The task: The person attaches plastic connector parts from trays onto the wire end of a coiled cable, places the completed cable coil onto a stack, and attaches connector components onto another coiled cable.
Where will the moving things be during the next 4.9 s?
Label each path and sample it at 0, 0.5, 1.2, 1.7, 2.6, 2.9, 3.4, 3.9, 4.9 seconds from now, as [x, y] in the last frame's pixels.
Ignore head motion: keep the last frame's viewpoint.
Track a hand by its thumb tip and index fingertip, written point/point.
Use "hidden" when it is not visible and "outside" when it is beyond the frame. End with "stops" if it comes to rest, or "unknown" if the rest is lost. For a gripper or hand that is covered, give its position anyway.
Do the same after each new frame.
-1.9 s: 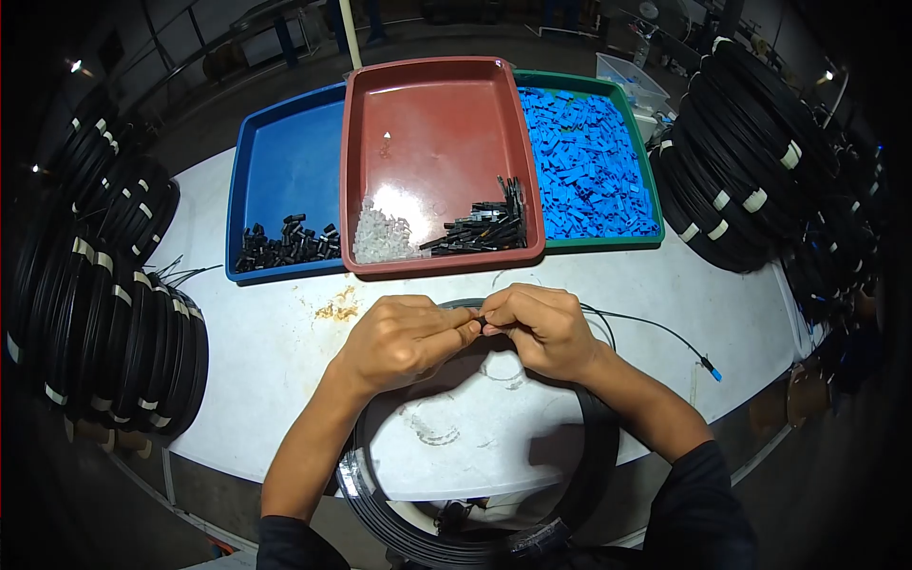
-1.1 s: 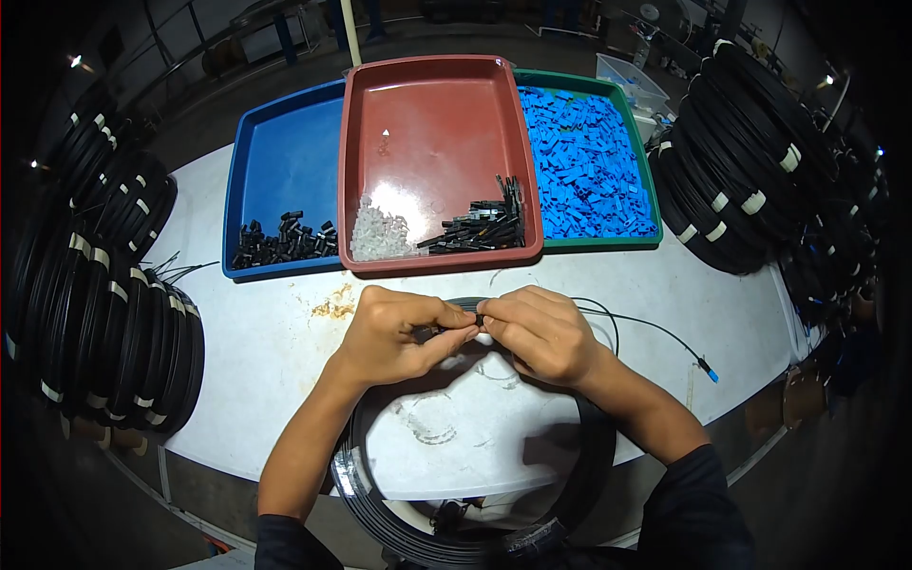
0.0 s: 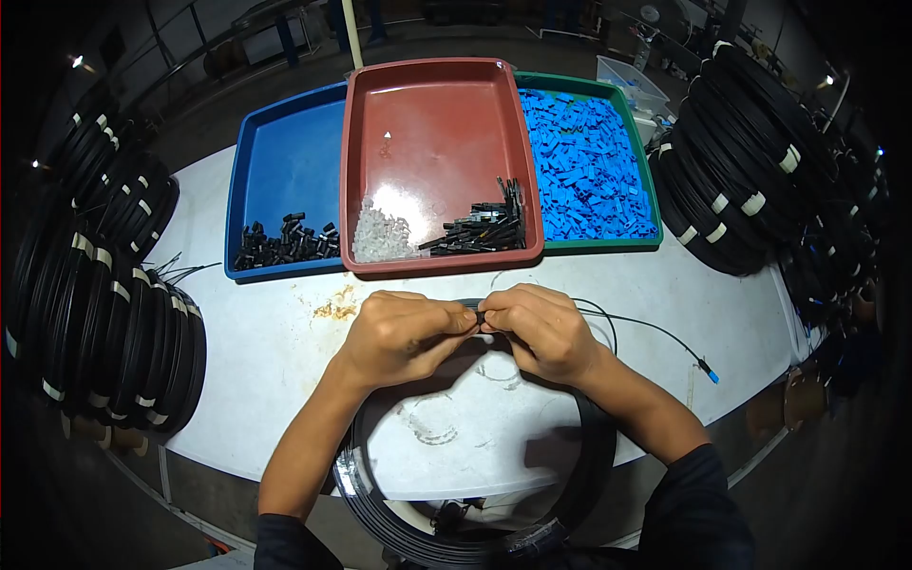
left hand: [469, 333]/[464, 327] [468, 333]/[469, 330] [464, 331]/[461, 330] [466, 343]/[465, 337] [460, 336]/[460, 331] [464, 332]/[458, 330] [468, 335]/[469, 322] [472, 334]/[474, 329] [465, 324]/[450, 239]

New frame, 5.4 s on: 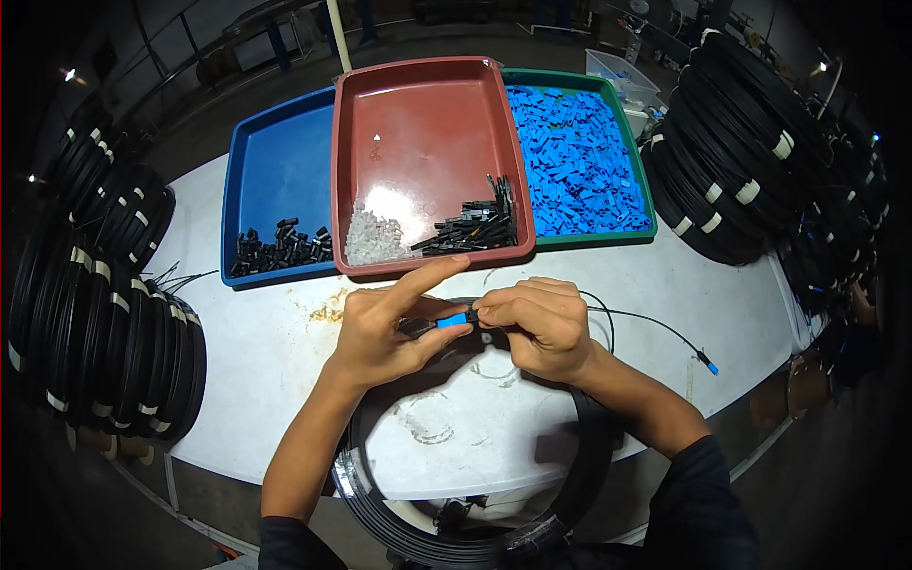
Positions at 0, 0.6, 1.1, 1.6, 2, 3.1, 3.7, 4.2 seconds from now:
large black cable coil with clear tape: [472, 433] [473, 432] [467, 435] [458, 438] [468, 448] [339, 413] [399, 449] [434, 451]
blue and black cable connector: [457, 319] [471, 286] [478, 257] [465, 270] hidden hidden hidden hidden
left hand: [462, 325]/[456, 259] [410, 288]/[386, 222] [306, 408]/[299, 382] [505, 549]/[533, 526] [516, 557]/[541, 544] [233, 522]/[205, 445] [319, 512]/[300, 466] [365, 530]/[318, 490]
right hand: [496, 315]/[492, 320] [509, 292]/[505, 290] [533, 268]/[517, 259] [525, 283]/[502, 276] [648, 322]/[637, 305] [508, 378]/[544, 316] [530, 392]/[552, 353] [525, 296]/[536, 266]

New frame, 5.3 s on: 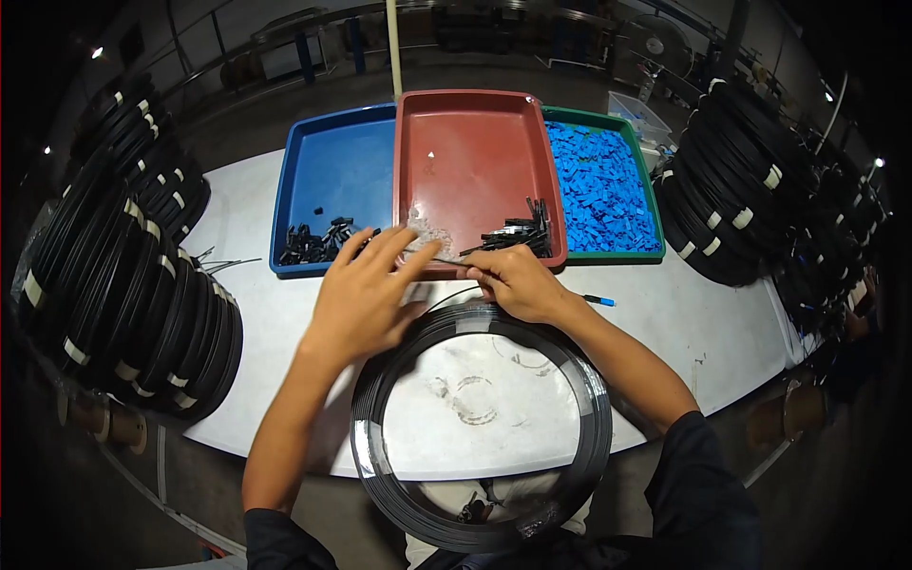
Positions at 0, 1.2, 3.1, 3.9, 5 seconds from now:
large black cable coil with clear tape: [480, 425] [481, 425] [502, 412] [791, 140] [754, 144]
left hand: [420, 304]/[433, 247] [348, 303]/[355, 300] [382, 434]/[350, 364] [755, 59]/[730, 28] [718, 76]/[705, 54]
right hand: [475, 277]/[469, 274] [503, 294]/[484, 280] [597, 427]/[613, 366] [861, 179]/[860, 159] [815, 157]/[820, 152]

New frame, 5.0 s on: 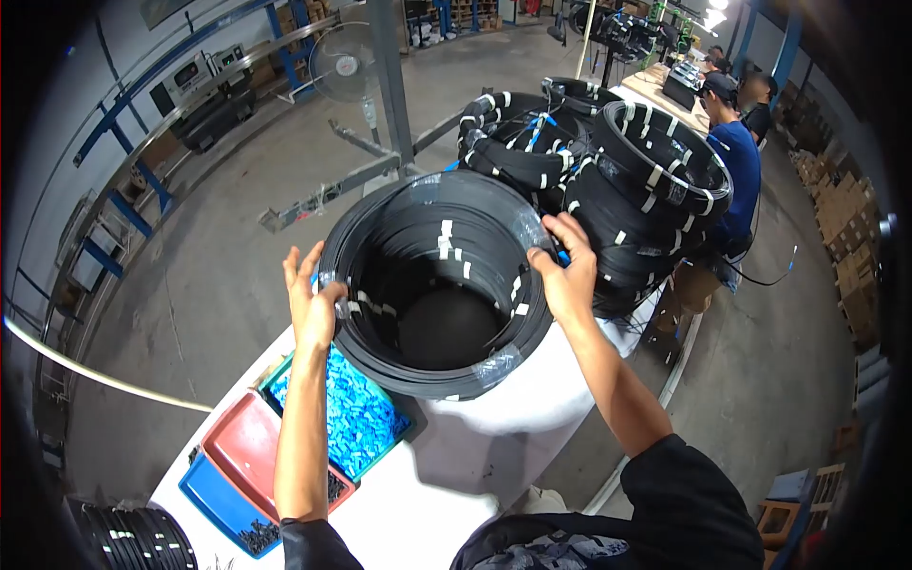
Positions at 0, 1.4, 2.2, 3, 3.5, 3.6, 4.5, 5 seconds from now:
large black cable coil with clear tape: [437, 285] [442, 283] [438, 264] stops
left hand: [338, 290]/[316, 244] [320, 283]/[327, 262] outside/[327, 564] unknown
right hand: [533, 254]/[547, 220] [540, 266]/[551, 238] [412, 501]/[413, 499] unknown

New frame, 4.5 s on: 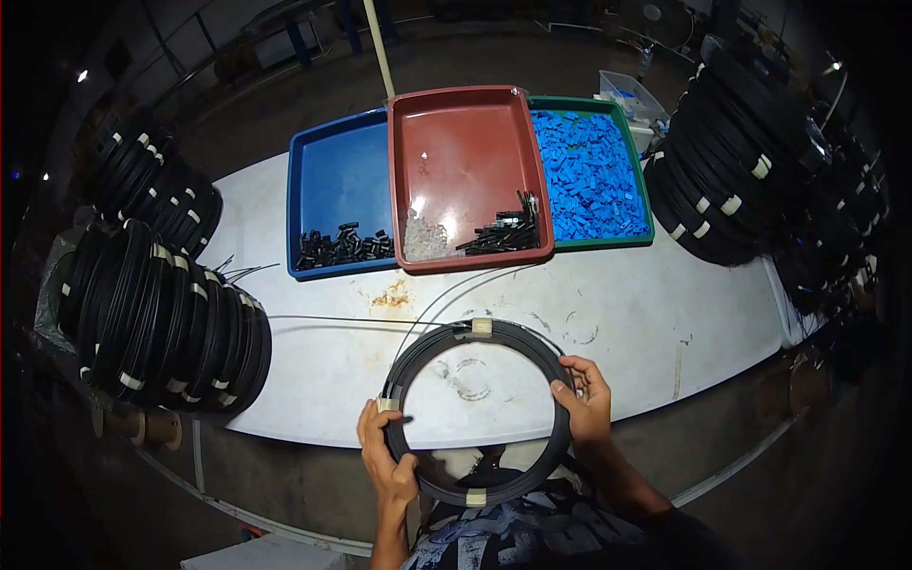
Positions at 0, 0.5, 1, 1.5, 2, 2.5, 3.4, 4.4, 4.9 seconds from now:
small black cable coil with beige tape: [477, 412] [463, 400] [460, 401] [444, 412] [438, 394] [432, 392] [448, 383] [467, 372] [462, 369]
left hand: [412, 460]/[394, 414] [392, 405]/[374, 361] [416, 449]/[365, 417] [368, 422]/[359, 375] [420, 336]/[424, 289] [383, 432]/[342, 395] [381, 409]/[357, 359] [415, 400]/[385, 353] [303, 271]/[305, 262]
right hand: [552, 384]/[559, 360] [555, 376]/[561, 359] [420, 308]/[426, 293] [441, 304]/[443, 302] [617, 257]/[619, 243] [524, 259]/[519, 252] [477, 274]/[477, 275] [461, 282]/[465, 284] [462, 290]/[464, 286]

